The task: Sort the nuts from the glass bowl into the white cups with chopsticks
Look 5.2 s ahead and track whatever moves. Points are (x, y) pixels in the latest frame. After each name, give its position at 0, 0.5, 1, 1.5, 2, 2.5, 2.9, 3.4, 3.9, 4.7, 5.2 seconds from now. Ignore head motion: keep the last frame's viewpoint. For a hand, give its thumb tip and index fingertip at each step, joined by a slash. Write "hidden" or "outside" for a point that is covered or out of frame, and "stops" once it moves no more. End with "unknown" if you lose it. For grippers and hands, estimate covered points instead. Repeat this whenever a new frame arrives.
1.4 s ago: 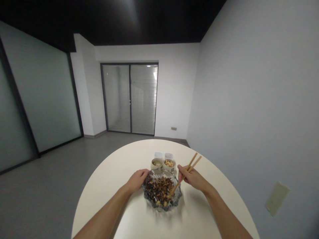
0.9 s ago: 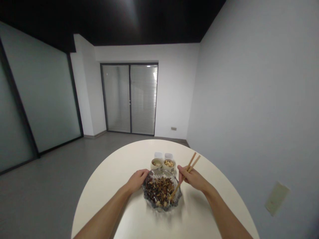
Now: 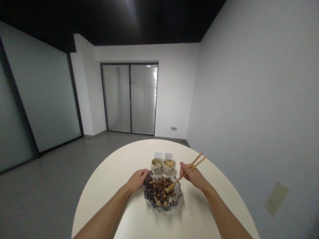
pair of wooden chopsticks: (186, 173) (186, 167) (182, 165) (179, 164) (184, 168) (179, 171) (187, 173) (188, 176) (188, 176) (192, 175) (187, 179)
cream-colored nut: (167, 190) (162, 171) (159, 164) hidden hidden hidden hidden hidden hidden hidden hidden
right hand: (180, 162)/(181, 179) (182, 158)/(177, 170) (179, 156)/(171, 166) (174, 156)/(168, 166) (182, 158)/(174, 171) (169, 169)/(172, 175) (180, 172)/(182, 174) (179, 175)/(182, 179) (180, 174)/(181, 178) (184, 171)/(188, 176) (179, 177)/(181, 179)

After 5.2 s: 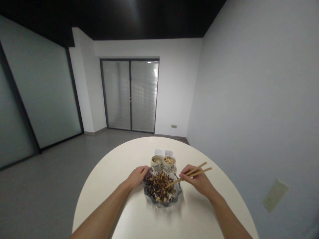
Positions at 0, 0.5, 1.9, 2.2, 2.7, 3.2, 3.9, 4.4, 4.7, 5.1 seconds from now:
pair of wooden chopsticks: (187, 177) (188, 174) (187, 160) (186, 161) (187, 160) (187, 160) (186, 157) (182, 148) (182, 147) (185, 151)
right hand: (179, 174)/(181, 176) (181, 170)/(181, 171) (182, 157)/(181, 156) (180, 158)/(179, 158) (181, 156)/(180, 158) (181, 156)/(181, 158) (181, 153)/(181, 154) (177, 144)/(178, 147) (177, 144)/(178, 147) (180, 147)/(180, 151)

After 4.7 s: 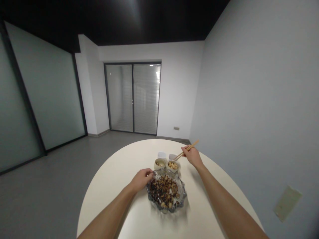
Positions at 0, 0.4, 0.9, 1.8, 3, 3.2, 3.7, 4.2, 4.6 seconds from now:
pair of wooden chopsticks: (186, 151) (190, 155) (190, 170) (193, 171) (192, 174) (193, 173) (193, 173) (192, 173) (198, 169)
small pale nut: hidden hidden hidden hidden hidden hidden hidden (168, 178) (173, 165)
right hand: (182, 147)/(183, 150) (185, 151)/(185, 155) (183, 167)/(183, 169) (187, 165)/(186, 165) (186, 166)/(188, 174) (187, 165)/(189, 174) (187, 166)/(188, 173) (189, 165)/(186, 167) (196, 162)/(192, 162)

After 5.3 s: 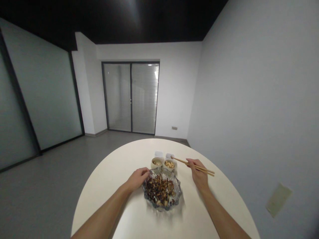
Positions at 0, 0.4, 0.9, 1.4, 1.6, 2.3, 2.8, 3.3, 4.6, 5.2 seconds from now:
pair of wooden chopsticks: (192, 165) (193, 165) (190, 170) (185, 174) (184, 175) (184, 174) (189, 170) (195, 166) (195, 165) (185, 173)
small dark nut piece: hidden hidden hidden hidden hidden hidden (162, 173) (169, 160) hidden hidden
right hand: (189, 160)/(186, 160) (190, 160)/(186, 162) (187, 162)/(184, 169) (181, 166)/(180, 173) (179, 167)/(179, 174) (180, 166)/(179, 173) (187, 162)/(184, 168) (194, 158)/(190, 162) (193, 158)/(191, 161) (179, 167)/(179, 173)

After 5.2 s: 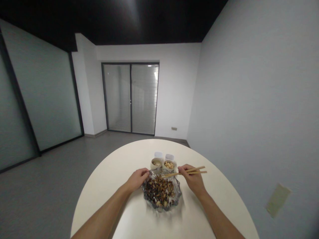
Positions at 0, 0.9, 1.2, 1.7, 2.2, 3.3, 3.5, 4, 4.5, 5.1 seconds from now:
pair of wooden chopsticks: (184, 173) (182, 174) (184, 171) (190, 168) (193, 166) (192, 165) (192, 165) (187, 171) (183, 175) (181, 177)
small brown nut piece: hidden hidden (160, 172) (165, 166) (170, 159) (172, 158) hidden hidden hidden hidden
right hand: (178, 167)/(179, 173) (176, 169)/(176, 174) (180, 165)/(180, 171) (187, 161)/(185, 166) (192, 159)/(190, 162) (190, 160)/(188, 163) (190, 160)/(187, 163) (182, 165)/(182, 172) (178, 169)/(179, 176) (175, 173)/(177, 180)

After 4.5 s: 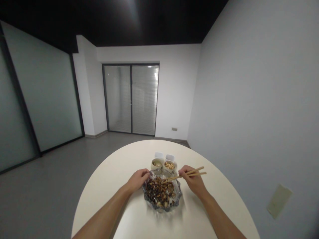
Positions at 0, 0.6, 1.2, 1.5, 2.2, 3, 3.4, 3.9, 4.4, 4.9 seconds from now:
pair of wooden chopsticks: (184, 176) (182, 177) (182, 177) (184, 175) (188, 171) (194, 167) (194, 166) (194, 166) (191, 170) (185, 178)
small brown nut piece: hidden hidden hidden hidden (161, 173) (168, 161) (172, 159) hidden hidden hidden
right hand: (179, 170)/(180, 177) (175, 174)/(178, 181) (176, 171)/(177, 178) (178, 170)/(178, 176) (185, 164)/(182, 165) (193, 160)/(190, 160) (194, 159)/(192, 160) (193, 160)/(191, 160) (191, 161)/(187, 166) (182, 166)/(179, 173)

